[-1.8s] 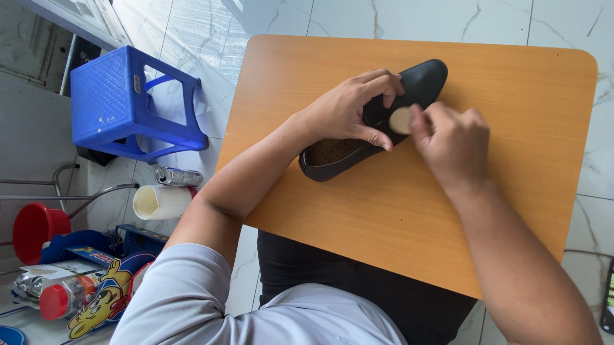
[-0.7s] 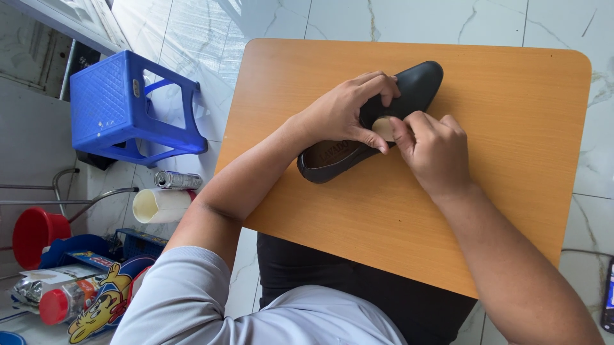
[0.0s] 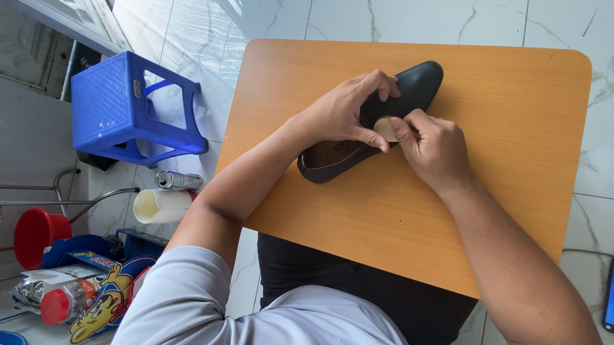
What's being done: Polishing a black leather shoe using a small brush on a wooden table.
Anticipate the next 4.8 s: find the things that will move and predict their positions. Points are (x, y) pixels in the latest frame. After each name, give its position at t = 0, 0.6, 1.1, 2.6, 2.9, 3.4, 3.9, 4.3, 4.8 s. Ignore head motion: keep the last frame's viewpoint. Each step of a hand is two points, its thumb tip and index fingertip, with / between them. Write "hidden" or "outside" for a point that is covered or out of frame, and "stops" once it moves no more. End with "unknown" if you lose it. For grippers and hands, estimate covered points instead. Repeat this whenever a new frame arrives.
small wooden shoe brush: (387, 128) (381, 135) (394, 119) (392, 121) (385, 129) (410, 111) (407, 112) (406, 113) (372, 144)
left hand: (388, 155)/(384, 98) (373, 151)/(391, 85) (378, 142)/(392, 82) (372, 121)/(397, 83) (370, 119)/(396, 83) (374, 112)/(397, 83) (377, 117)/(394, 91) (377, 117)/(393, 91) (380, 124)/(395, 93)
right hand: (393, 120)/(405, 134) (382, 131)/(400, 145) (394, 111)/(421, 135) (378, 131)/(408, 116) (371, 140)/(400, 125) (396, 121)/(424, 106) (401, 121)/(424, 110) (403, 117)/(421, 111) (367, 152)/(392, 128)

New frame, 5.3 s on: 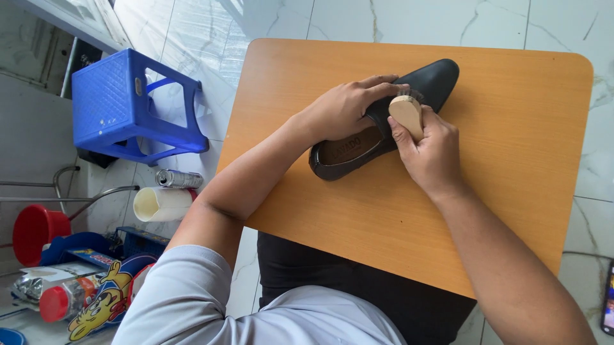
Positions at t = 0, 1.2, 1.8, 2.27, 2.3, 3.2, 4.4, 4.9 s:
small wooden shoe brush: (406, 113) (400, 124) (404, 116) (405, 121) (405, 122) (396, 133) (378, 147) (415, 109)
right hand: (391, 118)/(408, 126) (397, 131)/(410, 135) (400, 126)/(410, 123) (394, 130)/(403, 126) (395, 131)/(403, 127) (394, 145)/(400, 150) (370, 160)/(385, 134) (405, 119)/(427, 101)

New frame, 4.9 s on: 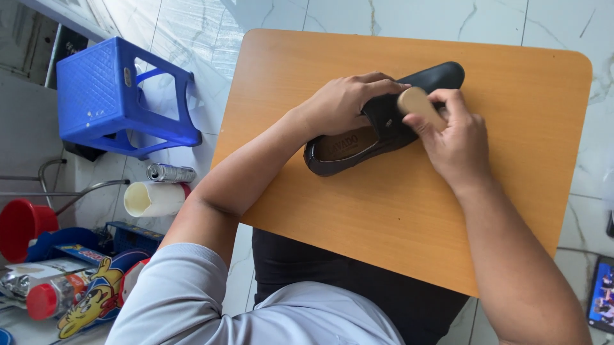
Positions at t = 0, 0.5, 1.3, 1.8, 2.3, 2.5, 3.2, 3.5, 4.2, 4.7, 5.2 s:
black leather shoe: (383, 121) (379, 120) (385, 120) (377, 123) (375, 123) (383, 124) (379, 126) (384, 125) (388, 128) (384, 155) (383, 157)
small wooden shoe brush: (417, 105) (402, 118) (432, 99) (396, 112) (394, 120) (427, 104) (389, 125) (423, 111) (448, 104) (446, 98) (435, 100)
left hand: (376, 121)/(405, 92) (377, 121)/(404, 92) (379, 123)/(408, 89) (378, 125)/(405, 91) (381, 126)/(408, 91) (384, 126)/(407, 92) (379, 128)/(412, 93) (379, 127)/(407, 94) (383, 112)/(396, 116) (384, 147)/(383, 146) (392, 138)/(387, 147)
right hand: (407, 115)/(429, 97) (396, 127)/(415, 122) (421, 111)/(447, 103) (385, 124)/(413, 118) (386, 134)/(410, 129) (419, 115)/(443, 111) (384, 135)/(407, 134) (412, 120)/(439, 125) (443, 112)/(455, 123) (441, 104)/(456, 118) (432, 107)/(450, 120)

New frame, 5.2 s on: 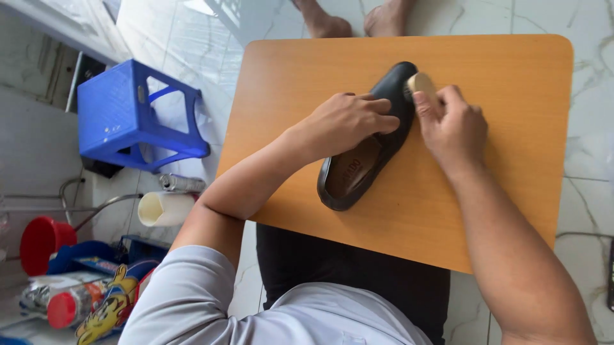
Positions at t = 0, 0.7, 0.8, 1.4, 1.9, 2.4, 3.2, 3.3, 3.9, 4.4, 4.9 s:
black leather shoe: (374, 142) (363, 139) (357, 126) (352, 118) (352, 117) (349, 118) (343, 123) (343, 128) (342, 128) (346, 128) (348, 125)
small wooden shoe brush: (421, 88) (401, 91) (392, 96) (376, 109) (376, 113) (371, 119) (366, 128) (371, 123) (356, 111) (363, 114) (381, 106)
left hand: (381, 123)/(377, 132) (354, 125)/(367, 128) (349, 114)/(363, 114) (350, 117)/(350, 107) (352, 124)/(353, 112) (350, 125)/(349, 115) (348, 130)/(350, 117) (348, 133)/(349, 120) (344, 134)/(357, 113) (350, 139)/(357, 103) (349, 134)/(357, 102)
right hand: (418, 94)/(437, 106) (402, 97)/(419, 110) (393, 104)/(411, 117) (372, 120)/(393, 118) (376, 124)/(392, 126) (365, 132)/(385, 129) (363, 143)/(381, 137) (366, 135)/(385, 129) (352, 123)/(371, 122) (362, 126)/(366, 103) (374, 120)/(383, 90)

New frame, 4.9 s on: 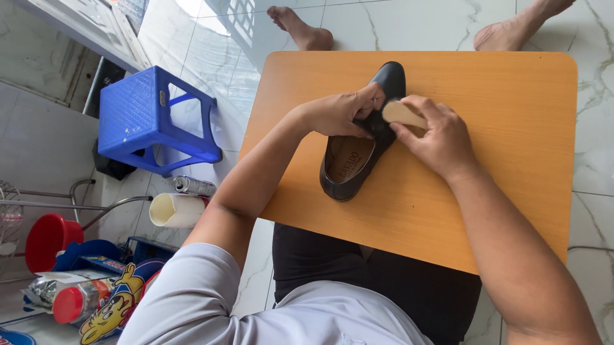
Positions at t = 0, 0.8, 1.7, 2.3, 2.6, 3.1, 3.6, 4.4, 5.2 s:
small wooden shoe brush: (399, 114) (398, 105) (378, 128) (380, 126) (386, 119) (381, 123) (383, 121) (396, 112) (393, 116)
left hand: (368, 139)/(377, 109) (368, 138)/(369, 128) (359, 132)/(385, 80) (363, 134)/(385, 80) (365, 134)/(387, 83) (363, 134)/(387, 82) (363, 135)/(386, 78) (363, 134)/(388, 80) (360, 137)/(387, 91)
right hand: (392, 127)/(402, 99) (406, 108)/(408, 98) (378, 134)/(384, 120) (382, 131)/(387, 121) (389, 128)/(394, 116) (384, 128)/(391, 115) (390, 116)/(396, 115) (399, 108)/(407, 108) (401, 108)/(414, 124)

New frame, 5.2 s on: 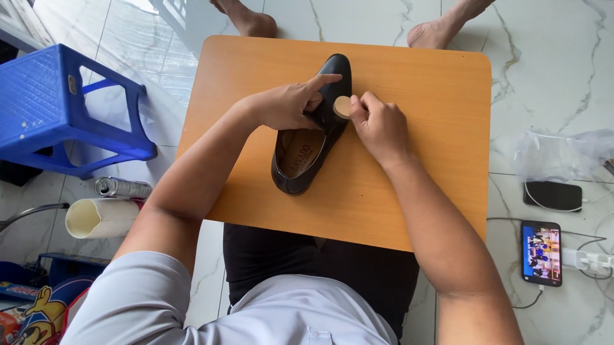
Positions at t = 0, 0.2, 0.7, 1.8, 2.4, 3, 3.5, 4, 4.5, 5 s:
small wooden shoe brush: (343, 107) (332, 124) (345, 111) (348, 109) (344, 114) (336, 123) (344, 106) (347, 109) (342, 119) (334, 115)
left hand: (312, 129)/(337, 82) (313, 128)/(339, 99) (317, 131)/(324, 115) (320, 131)/(323, 119) (319, 131)/(319, 117) (315, 140)/(322, 113) (333, 44)/(333, 39) (344, 30)/(343, 47) (341, 32)/(344, 41) (342, 42)/(345, 56)
right hand: (351, 100)/(363, 116) (342, 115)/(352, 130) (353, 102)/(363, 121) (359, 99)/(367, 119) (354, 105)/(364, 121) (344, 114)/(355, 132) (353, 98)/(363, 115) (354, 106)/(369, 121) (352, 111)/(366, 129) (342, 109)/(356, 127)

